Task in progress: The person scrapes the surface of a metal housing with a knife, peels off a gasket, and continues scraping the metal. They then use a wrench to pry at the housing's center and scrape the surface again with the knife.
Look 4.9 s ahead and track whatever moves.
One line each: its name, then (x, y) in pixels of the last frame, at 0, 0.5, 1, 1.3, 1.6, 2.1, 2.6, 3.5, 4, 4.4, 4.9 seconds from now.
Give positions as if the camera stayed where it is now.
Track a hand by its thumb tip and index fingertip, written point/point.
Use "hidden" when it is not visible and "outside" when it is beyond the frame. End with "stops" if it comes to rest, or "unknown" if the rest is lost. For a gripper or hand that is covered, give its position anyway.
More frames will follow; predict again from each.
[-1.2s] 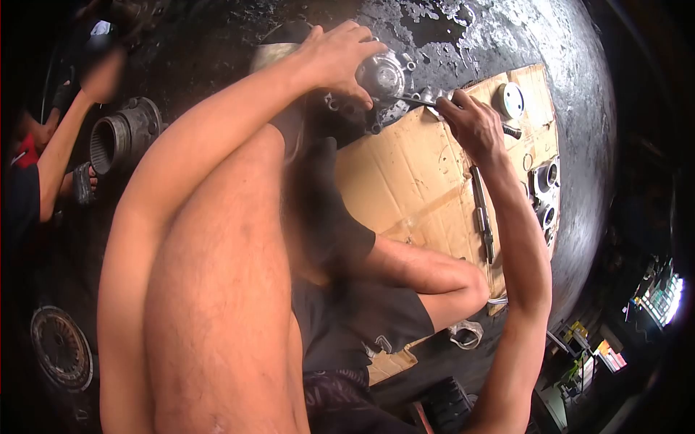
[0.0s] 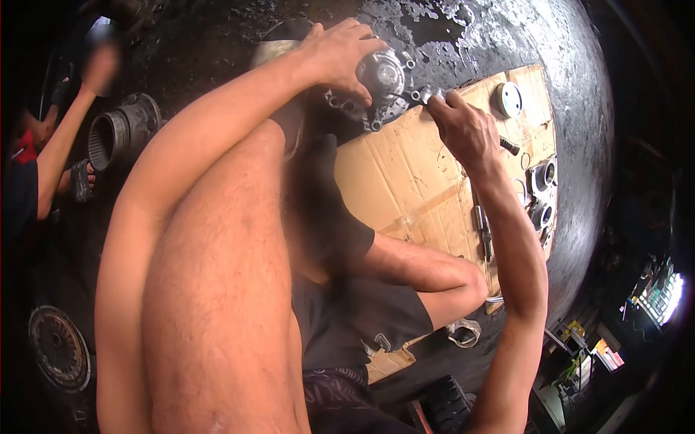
large knife with dark handle: (451, 117) (447, 117) (448, 129) (423, 160) (369, 160) (344, 150) (346, 144) stops
left hand: (360, 97)/(384, 43) (360, 97)/(383, 42) (360, 96)/(384, 41) (361, 95)/(384, 41) (373, 90)/(386, 41) (375, 87)/(388, 41) (376, 75)/(386, 40) (377, 75)/(387, 40) (376, 76)/(384, 40) (377, 69)/(383, 39) (376, 90)/(386, 40)
right hand: (436, 111)/(431, 104) (427, 110)/(428, 106) (428, 125)/(431, 119) (422, 141)/(416, 151) (377, 138)/(368, 143) (359, 127)/(350, 129) (361, 121)/(351, 124) stops

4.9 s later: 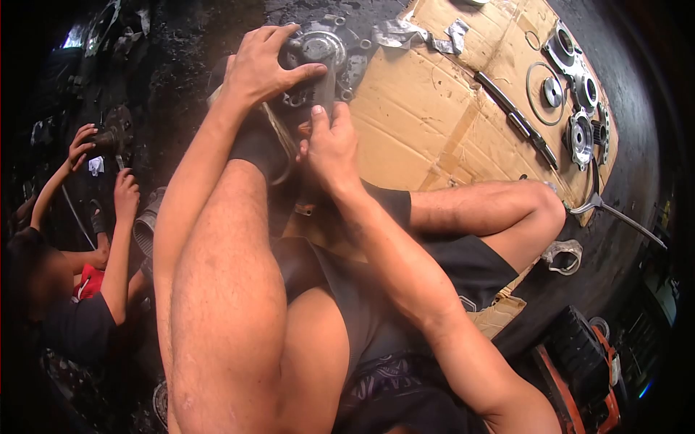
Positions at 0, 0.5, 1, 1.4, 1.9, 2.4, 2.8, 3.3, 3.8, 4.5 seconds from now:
large knife with dark handle: (318, 130) (317, 130) (316, 131) (314, 132) (316, 128) (334, 122) (389, 114) (418, 119) (418, 119) hidden
crumpled gray-white rag: (416, 36) (416, 36) (416, 36) (416, 36) (416, 36) (416, 36) (416, 36) (413, 35) (391, 25) (368, 57)
left hand: (318, 68)/(293, 22) (322, 68)/(295, 21) (321, 68)/(294, 22) (320, 67)/(296, 22) (323, 69)/(295, 22) (298, 45)/(289, 17) (299, 49)/(289, 17) stops
right hand: (316, 104)/(315, 109) (316, 104)/(316, 111) (316, 105)/(316, 114) (314, 105)/(316, 114) (316, 102)/(317, 108) (332, 92)/(333, 101) (389, 90)/(383, 96) (413, 26)/(431, 21) (322, 29)/(309, 22) (368, 71)/(354, 61)

